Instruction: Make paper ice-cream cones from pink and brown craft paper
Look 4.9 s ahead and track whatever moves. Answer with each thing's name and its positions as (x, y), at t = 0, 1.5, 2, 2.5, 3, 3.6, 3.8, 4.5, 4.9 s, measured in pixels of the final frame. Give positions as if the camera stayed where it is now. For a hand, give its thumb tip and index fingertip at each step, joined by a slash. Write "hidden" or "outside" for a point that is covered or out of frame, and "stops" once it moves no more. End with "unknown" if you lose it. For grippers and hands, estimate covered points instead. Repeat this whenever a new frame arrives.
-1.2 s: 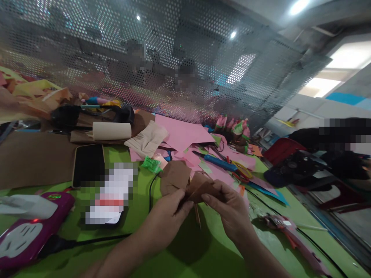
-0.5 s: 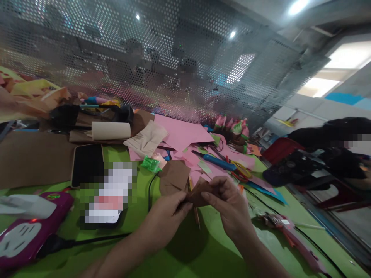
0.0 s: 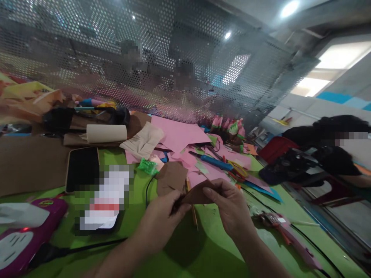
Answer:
small folded brown paper: (199, 193) (201, 193) (203, 192) (196, 198) (194, 198) (194, 190) (190, 189) (199, 199) (205, 191)
left hand: (188, 203)/(187, 209) (187, 200)/(185, 210) (187, 197)/(189, 203) (189, 200)/(194, 205) (192, 202)/(198, 208) (185, 195)/(181, 209) (183, 192)/(178, 208) (188, 200)/(184, 213) (182, 191)/(179, 206)
right hand: (203, 188)/(206, 189) (206, 186)/(209, 188) (209, 185)/(212, 188) (200, 192)/(205, 195) (195, 197)/(201, 201) (192, 199)/(191, 195) (204, 188)/(207, 196) (199, 193)/(202, 195) (209, 186)/(211, 188)

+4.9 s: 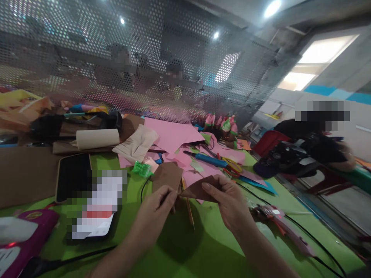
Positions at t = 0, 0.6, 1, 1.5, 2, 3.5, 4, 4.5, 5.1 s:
small folded brown paper: (198, 189) (186, 201) (187, 192) (181, 195) (178, 190) (173, 182) stops
red and yellow scissors: (228, 164) (228, 164) (228, 164) (228, 164) (225, 161) (214, 196) (210, 199) stops
left hand: (176, 190)/(174, 206) (184, 204)/(187, 211) (179, 197)/(174, 211) (177, 195)/(176, 202) (178, 192)/(178, 194) (173, 182)/(172, 189) (170, 182)/(171, 187) stops
right hand: (202, 184)/(205, 185) (188, 200)/(191, 200) (191, 196)/(199, 204) (206, 180)/(208, 190) (226, 165)/(227, 160) (225, 225)/(204, 199) (224, 240)/(200, 205) unknown

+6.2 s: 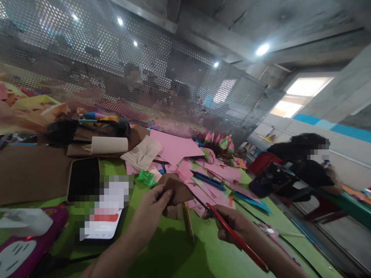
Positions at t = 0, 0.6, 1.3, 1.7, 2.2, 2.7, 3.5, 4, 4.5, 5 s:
small folded brown paper: (178, 192) (182, 197) (186, 205) (187, 207) (188, 210) (186, 205) (175, 189) (176, 196) (180, 197) (169, 189)
red and yellow scissors: (212, 211) (212, 212) (212, 212) (212, 213) (212, 213) (217, 192) (181, 170) stops
left hand: (175, 190)/(177, 193) (178, 194)/(177, 204) (184, 200)/(184, 209) (184, 201)/(184, 210) (188, 204)/(190, 210) (184, 199)/(182, 210) (170, 187)/(172, 187) (177, 193)/(172, 182) (179, 191)/(179, 190) (170, 187)/(168, 181)
right hand: (211, 233)/(204, 220) (216, 241)/(207, 223) (217, 243)/(205, 222) (211, 241)/(208, 225) (211, 243)/(206, 222) (207, 202)/(206, 196) (187, 170)/(182, 168) (182, 188)/(185, 195) (186, 183)/(186, 196) (190, 178)/(187, 175)

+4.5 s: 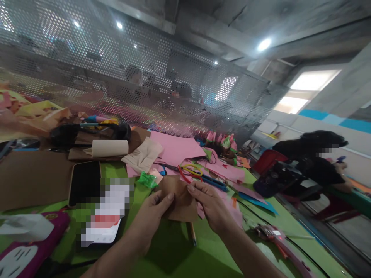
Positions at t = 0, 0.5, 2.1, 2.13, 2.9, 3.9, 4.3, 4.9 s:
small folded brown paper: (180, 199) (169, 192) (166, 191) (166, 191) (167, 191) (170, 192) (172, 193) (175, 196)
red and yellow scissors: (183, 171) (182, 172) (194, 201) (194, 202) (194, 202) (201, 203) (205, 205) (208, 207)
left hand: (179, 193)/(180, 193) (170, 189)/(168, 184) (168, 185)/(165, 182) (168, 185)/(165, 182) (168, 186)/(167, 182) (170, 185)/(170, 184) (171, 187)/(171, 185) (175, 189)/(174, 189)
right hand: (186, 186)/(187, 198) (191, 180)/(188, 177) unknown

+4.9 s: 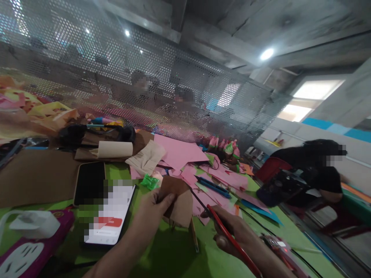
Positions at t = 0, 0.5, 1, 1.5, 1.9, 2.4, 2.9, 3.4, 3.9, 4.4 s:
small folded brown paper: (178, 200) (180, 204) (181, 204) (178, 201) (173, 195) stops
red and yellow scissors: (212, 213) (211, 213) (213, 214) (215, 209) (207, 205) (199, 209) (200, 210) (200, 210) (202, 209) (204, 208)
left hand: (178, 193)/(178, 193) (182, 197)/(181, 195) (182, 198)/(182, 198) (181, 197)/(179, 194) (175, 191)/(170, 186) (173, 189)/(169, 183) stops
right hand: (213, 239)/(206, 222) (209, 237)/(203, 218) (208, 240)/(205, 224) (212, 226)/(207, 217) (204, 216)/(196, 205) (195, 222)/(191, 221) (194, 224)/(191, 222) (194, 223)/(191, 216) (195, 225)/(198, 220) (199, 222)/(197, 216)

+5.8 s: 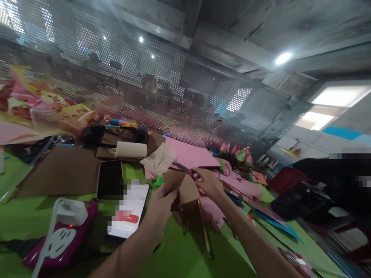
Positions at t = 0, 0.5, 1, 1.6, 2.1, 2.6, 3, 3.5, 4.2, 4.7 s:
small folded brown paper: (181, 188) (184, 194) (187, 195) (196, 199) (190, 196) (198, 209) (199, 210) (203, 213) (191, 201) (195, 201)
left hand: (182, 191)/(183, 185) (186, 198)/(186, 190) (190, 207)/(193, 196) (190, 205)/(197, 197) (189, 200)/(196, 193) (194, 210)/(199, 210) (195, 210)/(199, 215) (195, 207)/(199, 213) (187, 192)/(194, 207) (192, 198)/(198, 201)
right hand: (197, 180)/(192, 170) (201, 200)/(192, 190) (193, 205)/(195, 208) (197, 201)/(196, 203) (199, 196)/(197, 203) (202, 204)/(198, 198) (202, 204)/(201, 198) (203, 205)/(201, 200) (200, 199)/(200, 202) (200, 200)/(204, 207)

